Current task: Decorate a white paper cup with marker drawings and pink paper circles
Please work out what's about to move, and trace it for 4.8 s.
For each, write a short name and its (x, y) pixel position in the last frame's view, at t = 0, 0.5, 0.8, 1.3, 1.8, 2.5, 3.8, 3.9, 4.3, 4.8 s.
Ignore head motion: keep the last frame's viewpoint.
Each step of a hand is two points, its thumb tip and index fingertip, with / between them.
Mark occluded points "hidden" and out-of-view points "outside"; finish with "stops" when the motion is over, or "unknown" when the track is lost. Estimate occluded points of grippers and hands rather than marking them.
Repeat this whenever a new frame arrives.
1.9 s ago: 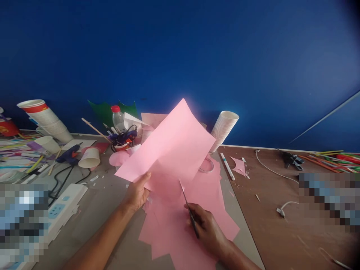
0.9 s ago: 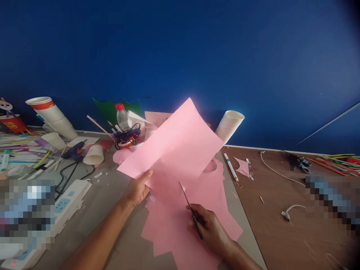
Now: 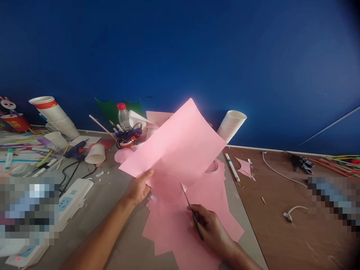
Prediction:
pink paper sheet: (177, 151) (178, 152) (180, 153) (186, 159) (189, 164) (190, 165) (191, 167) stops
left hand: (153, 169)/(158, 164) (154, 169)/(158, 165) (156, 170)/(159, 165) (160, 173)/(162, 168) (162, 175)/(164, 168) (162, 176)/(164, 170) (161, 175)/(164, 170) (161, 176)/(163, 170) (161, 175)/(164, 168) (160, 176)/(163, 167)

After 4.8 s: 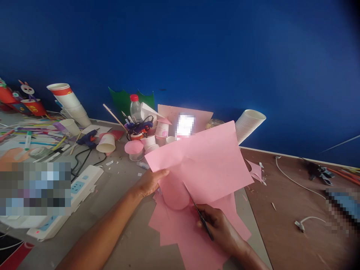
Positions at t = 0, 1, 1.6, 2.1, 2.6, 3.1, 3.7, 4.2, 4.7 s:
pink paper sheet: (202, 164) (203, 168) (203, 170) (204, 171) (203, 167) (198, 169) (195, 178) (202, 171) (210, 173)
black-handled scissors: (198, 211) (197, 212) (196, 212) (197, 212) (198, 213) (233, 201) (209, 207) (200, 192) (201, 194)
left hand: (169, 170)/(172, 161) (169, 170)/(173, 163) (168, 170)/(173, 163) (169, 170)/(173, 164) (168, 169)/(171, 161) (168, 169)/(171, 161) (174, 176)/(179, 169) (181, 181)/(188, 172) (180, 174)/(186, 174)
right hand: (197, 223)/(190, 213) (198, 224)/(198, 227) (198, 224)/(198, 227) (198, 224)/(200, 228) (199, 227)/(195, 223) (239, 216)/(220, 194) (208, 216)/(196, 203) (195, 195)/(193, 181) (195, 198)/(190, 184)

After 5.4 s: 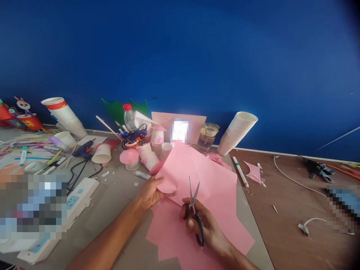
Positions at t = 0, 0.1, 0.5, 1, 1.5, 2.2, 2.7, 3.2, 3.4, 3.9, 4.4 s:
pink paper sheet: (202, 182) (202, 182) (205, 185) (213, 189) (211, 196) (213, 189) (210, 189) (214, 190) (217, 191) (219, 193) (215, 190)
black-handled scissors: (192, 206) (192, 206) (191, 206) (188, 215) (185, 217) (185, 218) (188, 215) (186, 215) (186, 212) (187, 209) (187, 208)
left hand: (167, 177)/(168, 173) (167, 177)/(169, 172) (167, 177)/(168, 173) (167, 174)/(172, 171) (165, 173)/(172, 173) (162, 171)/(169, 170) (162, 171)/(168, 169) (164, 173)/(171, 171) (165, 174)/(172, 173) (168, 176)/(176, 175) (168, 177)/(177, 177)
right hand: (189, 218)/(183, 202) (189, 218)/(183, 202) (189, 216)/(184, 205) (184, 229)/(178, 216) (176, 229)/(177, 217) (177, 232)/(178, 223) (183, 225)/(183, 221) (181, 225)/(181, 220) (180, 223)/(180, 218) (179, 220)/(180, 213) (179, 218)/(179, 208)

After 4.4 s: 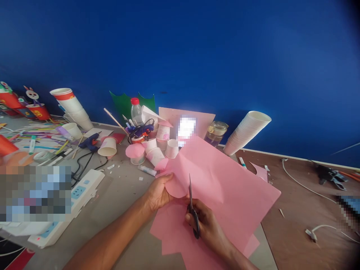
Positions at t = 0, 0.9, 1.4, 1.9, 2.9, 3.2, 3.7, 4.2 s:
black-handled scissors: (192, 205) (191, 204) (191, 203) (192, 202) (193, 200) stops
left hand: (174, 173)/(183, 174) (174, 174)/(183, 174) (175, 174)/(183, 173) (175, 173)/(183, 172) (176, 173)/(180, 170) (176, 174)/(182, 170) (186, 183)/(187, 183) (183, 179)/(186, 186)
right hand: (184, 215)/(184, 205) (183, 212)/(182, 204) (183, 212)/(183, 204) (185, 211)/(184, 204) (185, 207)/(184, 201) (186, 206)/(185, 200) stops

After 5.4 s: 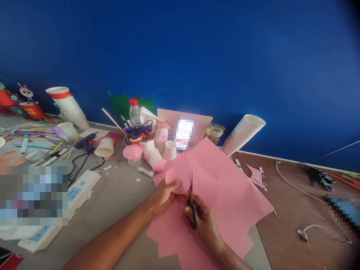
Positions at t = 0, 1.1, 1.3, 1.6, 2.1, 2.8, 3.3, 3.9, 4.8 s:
right hand: (184, 206)/(184, 199) (183, 205)/(184, 202) (182, 206)/(183, 201) (183, 205)/(183, 199) (183, 207)/(183, 200) (184, 206)/(186, 205) stops

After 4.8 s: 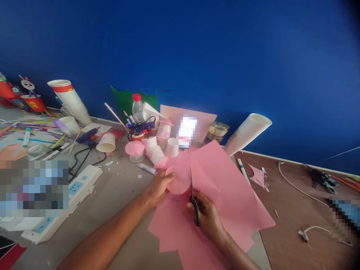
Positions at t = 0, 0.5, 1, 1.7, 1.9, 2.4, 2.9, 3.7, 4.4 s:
left hand: (178, 172)/(181, 172) (178, 172)/(180, 173) (177, 172)/(181, 173) (176, 171)/(180, 170) (177, 172)/(179, 175) (177, 172)/(180, 176) (175, 173)/(175, 179) (175, 174)/(179, 176) (174, 174)/(179, 173)
right hand: (187, 202)/(188, 203) (186, 204)/(187, 201) (186, 203)/(188, 203) (186, 203)/(187, 200) (186, 203)/(187, 200) (186, 204)/(187, 200) (186, 208)/(187, 202) (188, 210)/(189, 210) (188, 212)/(191, 213)

